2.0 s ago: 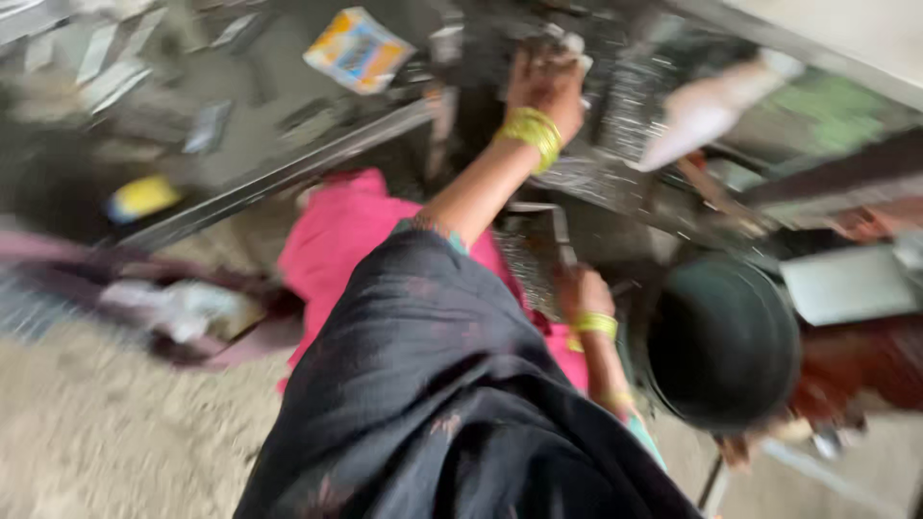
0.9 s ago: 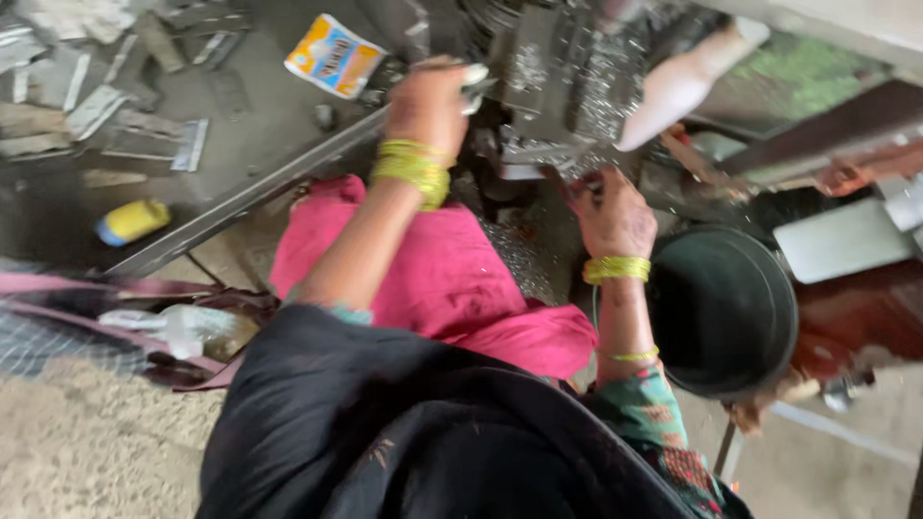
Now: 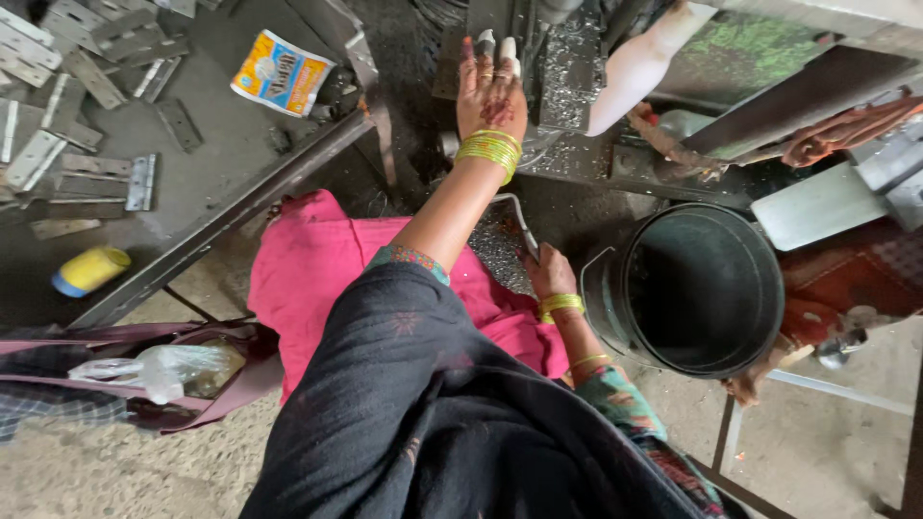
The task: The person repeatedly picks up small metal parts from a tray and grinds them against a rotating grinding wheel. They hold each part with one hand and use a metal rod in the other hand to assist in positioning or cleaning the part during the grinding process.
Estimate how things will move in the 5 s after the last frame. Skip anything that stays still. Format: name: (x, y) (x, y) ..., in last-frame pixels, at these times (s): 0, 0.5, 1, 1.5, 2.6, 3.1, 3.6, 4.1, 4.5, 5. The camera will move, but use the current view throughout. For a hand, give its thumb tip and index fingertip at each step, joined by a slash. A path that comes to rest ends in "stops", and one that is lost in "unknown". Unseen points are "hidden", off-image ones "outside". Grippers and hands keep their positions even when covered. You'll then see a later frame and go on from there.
bent metal lever with pipe handle: (525, 235) (525, 233) (527, 236) (529, 180) (535, 183) (527, 230) (523, 229) (526, 230) (526, 229) (536, 184)
left hand: (511, 89)/(509, 66) (513, 70)/(514, 37) (514, 61)/(512, 39) (504, 137)/(508, 112) (505, 114)/(505, 92) (509, 90)/(508, 64) (507, 86)/(505, 62) (505, 91)/(503, 82) (522, 70)/(516, 42) (263, 126)/(252, 112)
right hand: (518, 254)/(535, 259) (519, 254)/(538, 260) (521, 254)/(538, 257) (559, 168)/(580, 148) (557, 168)/(574, 154) (524, 243)/(543, 245) (522, 247)/(539, 251) (522, 247)/(540, 249) (526, 252)/(542, 252) (568, 174)/(583, 166)

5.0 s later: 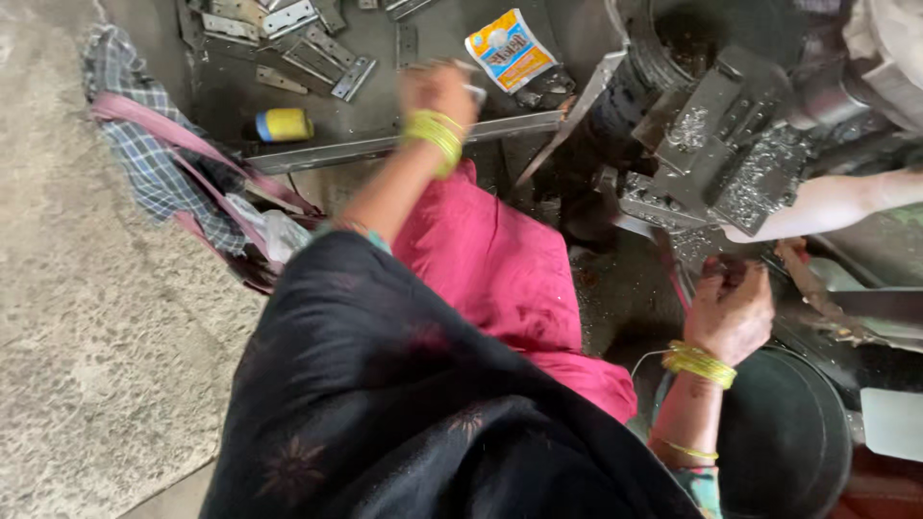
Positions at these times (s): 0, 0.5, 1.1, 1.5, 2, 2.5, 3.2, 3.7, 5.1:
bent metal lever with pipe handle: (671, 259) (667, 244) (701, 246) (701, 246) (701, 246) (701, 246) (689, 243) (641, 276) (619, 297)
steel hinge with holes: hidden (406, 65) (615, 235) (647, 223) (644, 232) (651, 217) (708, 145) hidden hidden
left hand: (466, 87)/(464, 71) (407, 66)/(406, 38) (605, 221)/(620, 206) (652, 225)/(658, 215) (632, 212)/(649, 202) (655, 220)/(659, 215) (689, 169)/(704, 144) (689, 172)/(695, 154) (692, 162)/(706, 131)
right hand: (711, 267)/(728, 268) (689, 255)/(706, 249) (626, 247)/(617, 226) (646, 244)/(657, 223) (663, 249)/(657, 217) (654, 244)/(656, 216) (709, 267)/(717, 263) (635, 308)/(649, 311) (608, 309)/(621, 322)

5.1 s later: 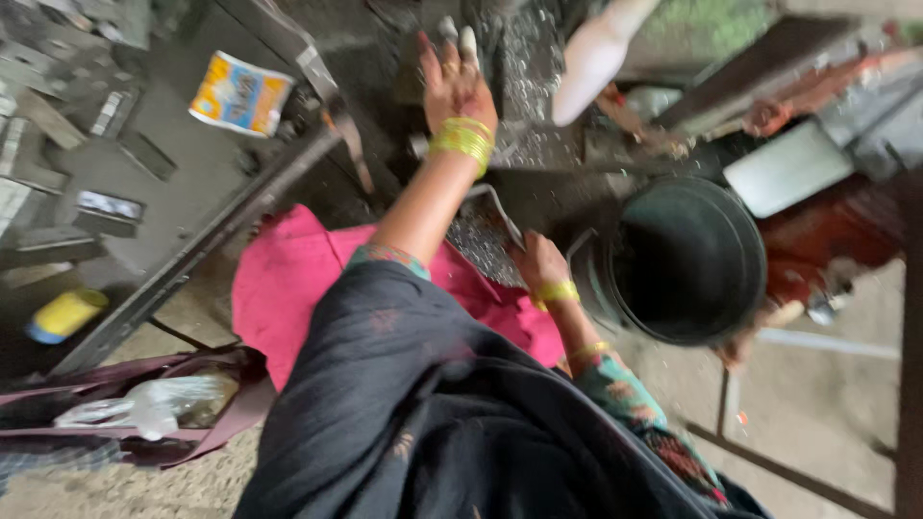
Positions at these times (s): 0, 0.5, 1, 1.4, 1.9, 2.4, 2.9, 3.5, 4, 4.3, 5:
bent metal lever with pipe handle: (509, 228) (506, 222) (510, 212) (505, 226) (508, 171) (512, 179) (508, 190) (508, 226) (508, 222) (508, 201) (510, 213)
left hand: (476, 81)/(469, 47) (472, 91)/(477, 52) (465, 70)/(464, 36) (466, 55)/(458, 38) (477, 152)/(473, 123) (475, 117)/(473, 102) (473, 83)/(464, 50) (477, 93)/(469, 73) (469, 78)/(460, 52) (479, 87)/(469, 50) (462, 65)/(453, 32)
right hand: (506, 244)/(526, 246) (508, 242)/(524, 247) (512, 239)/(530, 243) (503, 246)/(520, 247) (522, 164)/(538, 143) (523, 166)/(537, 152) (511, 213)/(533, 197) (507, 244)/(525, 251) (508, 242)/(526, 245) (515, 231)/(534, 236) (507, 242)/(525, 248)

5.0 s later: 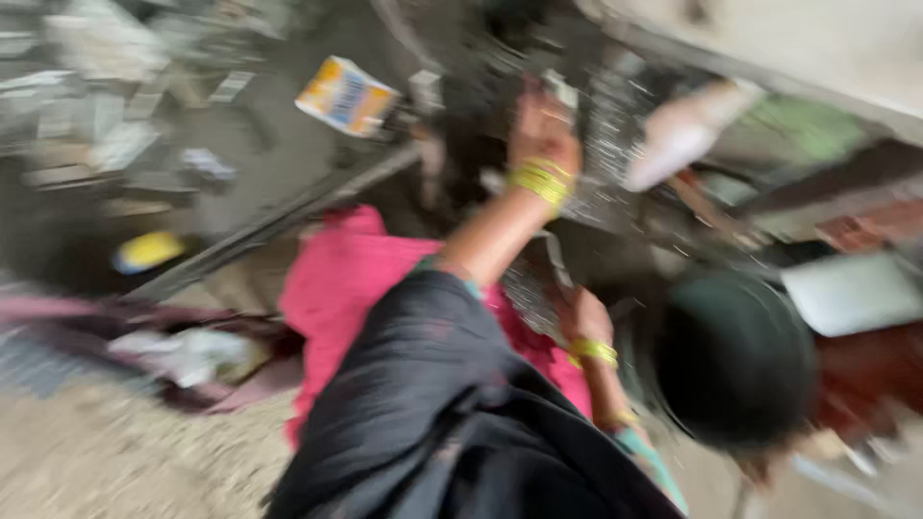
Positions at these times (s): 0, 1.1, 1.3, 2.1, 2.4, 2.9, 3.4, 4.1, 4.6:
bent metal lever with pipe handle: (557, 262) (562, 257) (552, 271) (558, 235) (561, 242) (557, 256) (558, 254) (568, 235) (576, 241)
left hand: (549, 117)/(547, 87) (557, 121)/(560, 94) (558, 108)/(559, 79) (552, 144)/(553, 126) (549, 133)/(552, 113) (546, 126)/(542, 112) (558, 133)/(559, 115) (271, 156)/(263, 159) (189, 131)/(172, 142)
right hand: (548, 289)/(563, 299) (560, 280)/(578, 289) (551, 288)/(568, 299) (568, 257)/(586, 252) (562, 262)/(581, 256) (558, 287)/(575, 287) (556, 279)/(574, 282) (579, 261)/(599, 252) (582, 264)/(600, 253)

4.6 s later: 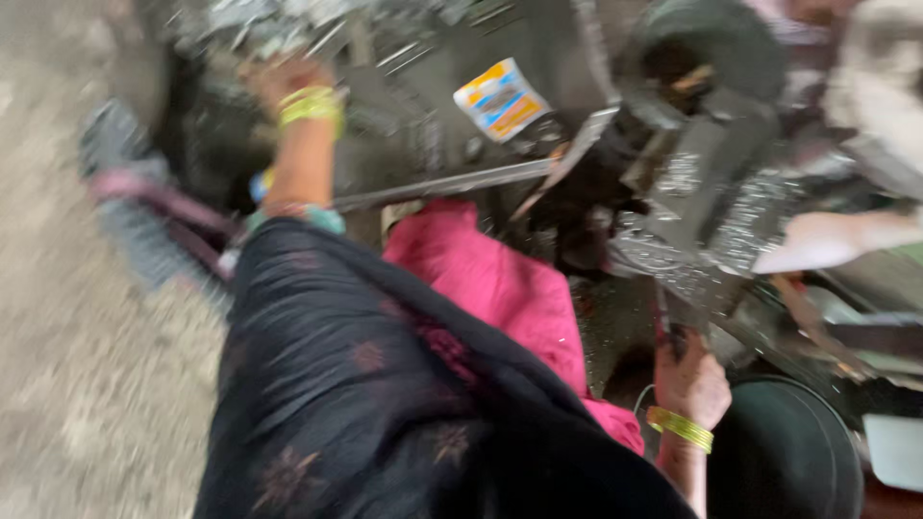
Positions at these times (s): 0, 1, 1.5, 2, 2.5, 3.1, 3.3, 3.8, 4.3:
bent metal lever with pipe handle: (662, 310) (653, 295) (658, 310) (640, 299) (640, 312) (630, 316) (615, 330) stops
steel hinge with holes: hidden (650, 282) (692, 250) hidden hidden hidden hidden hidden hidden
left hand: (336, 81)/(318, 86) (637, 260)/(651, 236) (668, 256)/(691, 251) (658, 228)/(668, 206) (676, 210)/(677, 186) (681, 192)/(683, 175) (682, 192)/(691, 169) (692, 180)/(708, 150) (687, 195)/(705, 166)
right hand: (662, 335)/(681, 330) (645, 320)/(664, 298) (667, 341)/(705, 320) (631, 334)/(653, 327) (631, 338)/(656, 323) (616, 346)/(632, 356) (601, 346)/(614, 360) stops

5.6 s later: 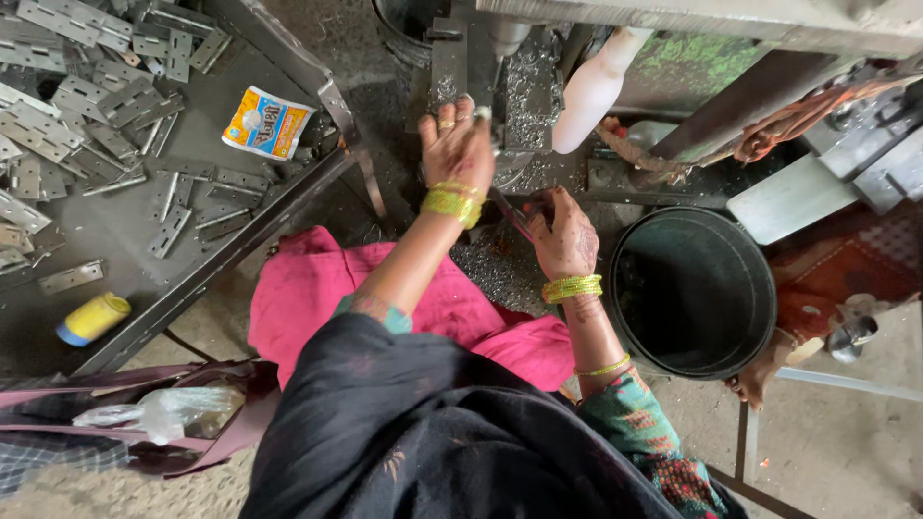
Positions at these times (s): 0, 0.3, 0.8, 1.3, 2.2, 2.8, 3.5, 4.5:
bent metal lever with pipe handle: (512, 213) (507, 211) (510, 251) (510, 249) (514, 247) (516, 242) (508, 203) (499, 191)
left hand: (493, 142)/(484, 121) (474, 138)/(472, 121) (476, 114)/(472, 93) (475, 118)/(481, 99) (480, 106)/(480, 69) (482, 116)/(477, 83) (214, 167)/(196, 144) (311, 189)/(311, 167)
right hand: (535, 216)/(544, 198) (522, 223)/(535, 200) (507, 270)/(527, 274) (506, 269)/(527, 275) (512, 266)/(529, 270) (517, 263)/(535, 261) (540, 193)/(545, 181) (523, 200)/(526, 174)

